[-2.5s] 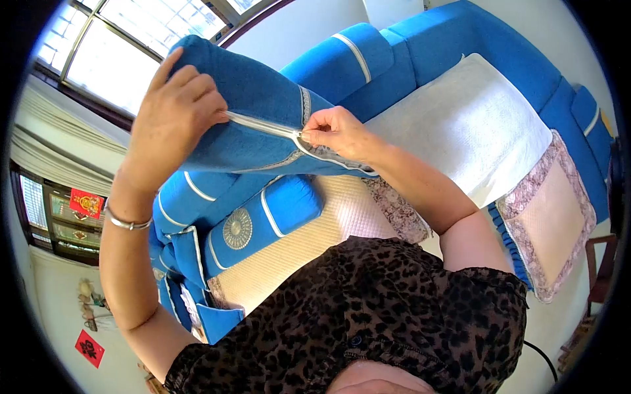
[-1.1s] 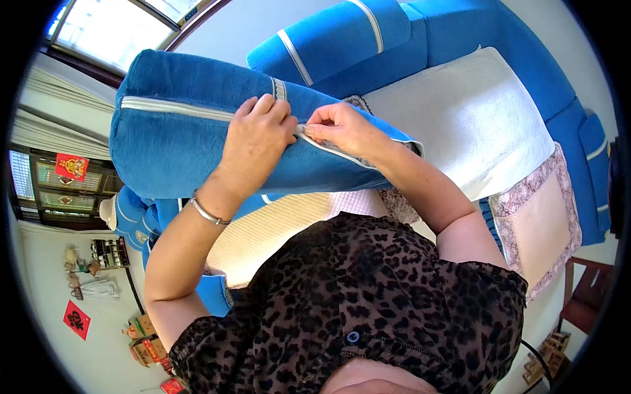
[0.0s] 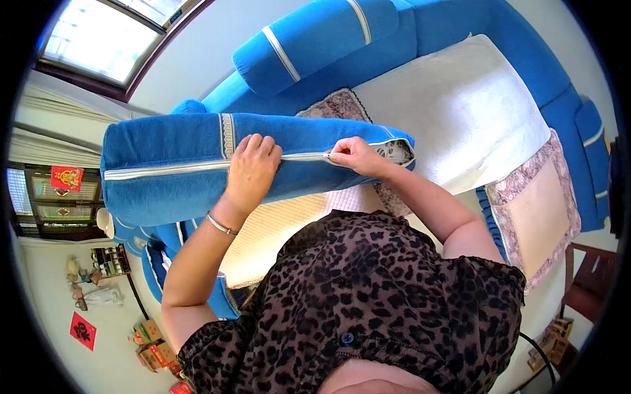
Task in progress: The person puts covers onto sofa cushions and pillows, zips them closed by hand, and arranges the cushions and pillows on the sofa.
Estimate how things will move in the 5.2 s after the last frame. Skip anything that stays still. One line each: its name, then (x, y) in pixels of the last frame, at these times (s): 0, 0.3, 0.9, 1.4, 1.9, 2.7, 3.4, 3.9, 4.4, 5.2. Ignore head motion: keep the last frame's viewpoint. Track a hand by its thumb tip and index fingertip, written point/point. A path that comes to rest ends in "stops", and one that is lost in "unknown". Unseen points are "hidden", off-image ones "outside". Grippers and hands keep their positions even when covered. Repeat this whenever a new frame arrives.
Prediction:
long blue cushion with lace medallion: (264, 163) (271, 166) (282, 177) (323, 196) (335, 193) (323, 206) (321, 206) (312, 183) (236, 180) (210, 205)
left hand: (276, 161)/(275, 155) (310, 165)/(308, 161) (284, 174)/(279, 172) (289, 217)/(284, 217) (328, 203)/(326, 192) (308, 212)/(299, 212) (294, 212)/(285, 213) (251, 210)/(247, 213) (209, 188)/(211, 192) (93, 137)/(106, 121)
right hand: (331, 156)/(335, 159) (324, 162)/(327, 166) (353, 163)/(355, 167) (342, 195)/(345, 193) (327, 200)/(332, 200) (352, 199)/(357, 197) (436, 166)/(440, 167) (439, 136)/(414, 131) outside (163, 43)/(178, 40)

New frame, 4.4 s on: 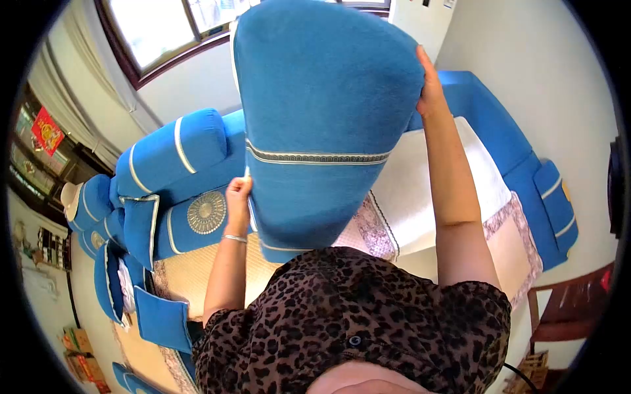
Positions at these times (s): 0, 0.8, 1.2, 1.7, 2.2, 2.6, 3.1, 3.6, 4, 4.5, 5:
long blue cushion with lace medallion: (314, 163) (275, 181) (274, 183) (291, 174) (235, 176) (240, 182) (358, 160) (317, 223) (305, 221) (305, 216) (301, 217)
left hand: (249, 179)/(249, 184) (183, 63)/(197, 62) (202, 109)/(211, 106) (231, 199)/(240, 192) (219, 169)/(239, 160) (231, 189)/(251, 185) (323, 122)/(339, 130) (315, 233)/(307, 211) (257, 235)/(242, 218) (214, 242)/(200, 249) (206, 234)/(203, 247)
right hand: (421, 48)/(396, 50) (346, 41)/(324, 44) (345, 79)/(321, 82) (323, 166)/(309, 170) (253, 214)/(256, 166) (289, 171)/(292, 146) (371, 150)/(349, 148) (351, 196)/(341, 206) (328, 239)/(332, 221) (390, 183)/(410, 181) (389, 161)/(382, 170)

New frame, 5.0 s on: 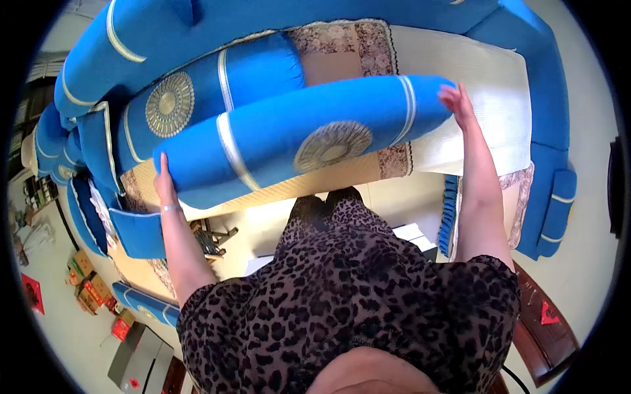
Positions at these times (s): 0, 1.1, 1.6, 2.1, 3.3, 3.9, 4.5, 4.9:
long blue cushion with lace medallion: (311, 133) (331, 119) (362, 115) (383, 124) (509, 213) (528, 217) (508, 212) (511, 216)
left hand: (167, 155)/(167, 169) (189, 156)/(194, 156) (188, 170)/(187, 166) (242, 142)/(231, 141) (527, 98)/(515, 89) (540, 127)/(534, 125) (520, 117)/(514, 115) (530, 127)/(521, 120)
right hand: (457, 83)/(439, 87) (419, 105)/(439, 96) (452, 92)/(467, 99) (450, 76)/(446, 82) (485, 275)/(482, 271) (502, 282)/(500, 279) (493, 272)/(484, 270) (494, 269)/(489, 269)

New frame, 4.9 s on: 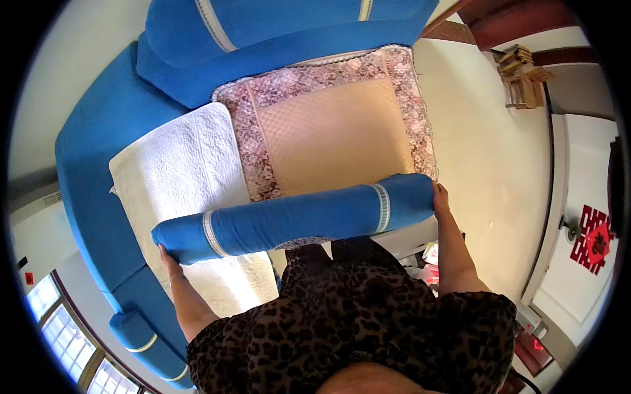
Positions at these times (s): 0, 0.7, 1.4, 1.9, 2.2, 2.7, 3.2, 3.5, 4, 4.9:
long blue cushion with lace medallion: (301, 219) (312, 84) (311, 79) (304, 75) (307, 79) (315, 77) (315, 76) (312, 74) stops
left hand: (158, 242)/(164, 240) (151, 143)/(157, 144) (155, 125)/(155, 135) (163, 117)/(163, 123) (159, 115)/(159, 119) (194, 118)/(206, 124) (208, 114)/(230, 114) (214, 125)/(234, 124) (190, 142)/(210, 137) (177, 94)/(189, 109)
right hand: (432, 182)/(430, 185) (453, 47)/(453, 52) (426, 33)/(445, 33) (441, 41)/(446, 45) (444, 38)/(446, 42) (429, 53)/(449, 65) (416, 44)/(433, 59) (403, 52)/(414, 68) (404, 45)/(396, 59) (367, 36)/(396, 58)

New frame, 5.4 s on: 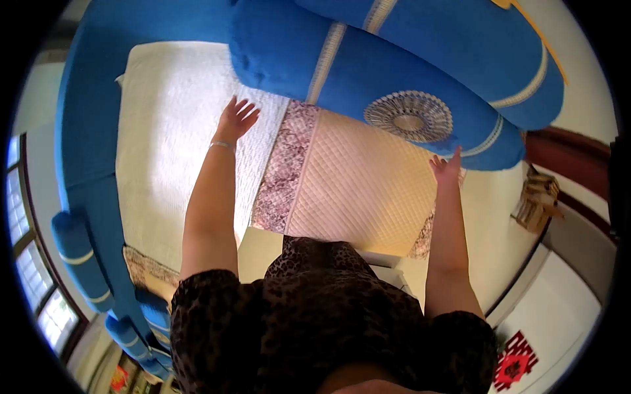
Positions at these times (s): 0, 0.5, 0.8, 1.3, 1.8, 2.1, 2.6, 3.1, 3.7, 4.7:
long blue cushion with lace medallion: (404, 100) (411, 106) (411, 103) (384, 108) stops
left hand: (233, 96)/(246, 100) (273, 41)/(263, 64) (267, 61)/(262, 69) (280, 251)/(271, 250) (284, 264)/(284, 259) (288, 275)/(289, 268) (280, 292)/(284, 286) (276, 309)/(277, 302) (252, 313)/(252, 307) (239, 384)/(238, 379)
right hand: (459, 146)/(451, 155) (487, 136)/(466, 141) (475, 147)/(462, 147) (383, 190)/(384, 183) (306, 215)/(305, 200) (251, 214)/(245, 195) (249, 239)/(239, 230) (233, 281)/(222, 280) (230, 289)/(228, 281) (198, 329)/(197, 324)

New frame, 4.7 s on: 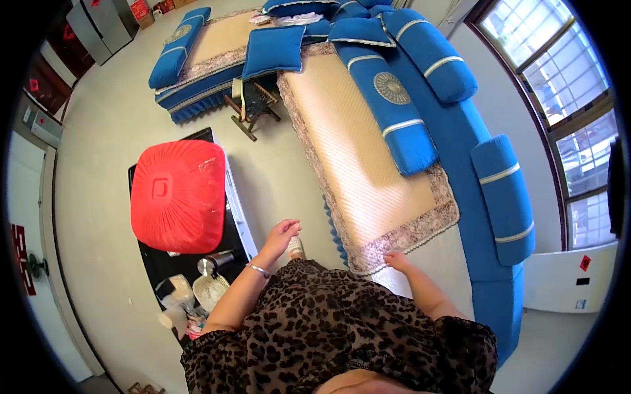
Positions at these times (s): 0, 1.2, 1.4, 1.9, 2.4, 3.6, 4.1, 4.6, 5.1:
plump blue pillow with lace trim: (299, 6) (299, 6) (299, 6) (297, 6) outside (379, 54) (381, 101) (380, 155) (416, 240)
left hand: (296, 224)/(300, 221) (266, 24)/(269, 28) (267, 4)/(268, 9) (265, 12)/(267, 18) outside (379, 6)/(386, 15) (396, 63)/(402, 75) (405, 147)/(417, 151) (472, 238)/(460, 232)
right hand: (384, 256)/(385, 258) (313, 60)/(313, 60) (309, 63)/(310, 66) (340, 86)/(341, 92) (327, 82)/(328, 89) (379, 64)/(405, 68) (361, 121)/(365, 123) (340, 193)/(349, 192) (392, 293)/(407, 308)

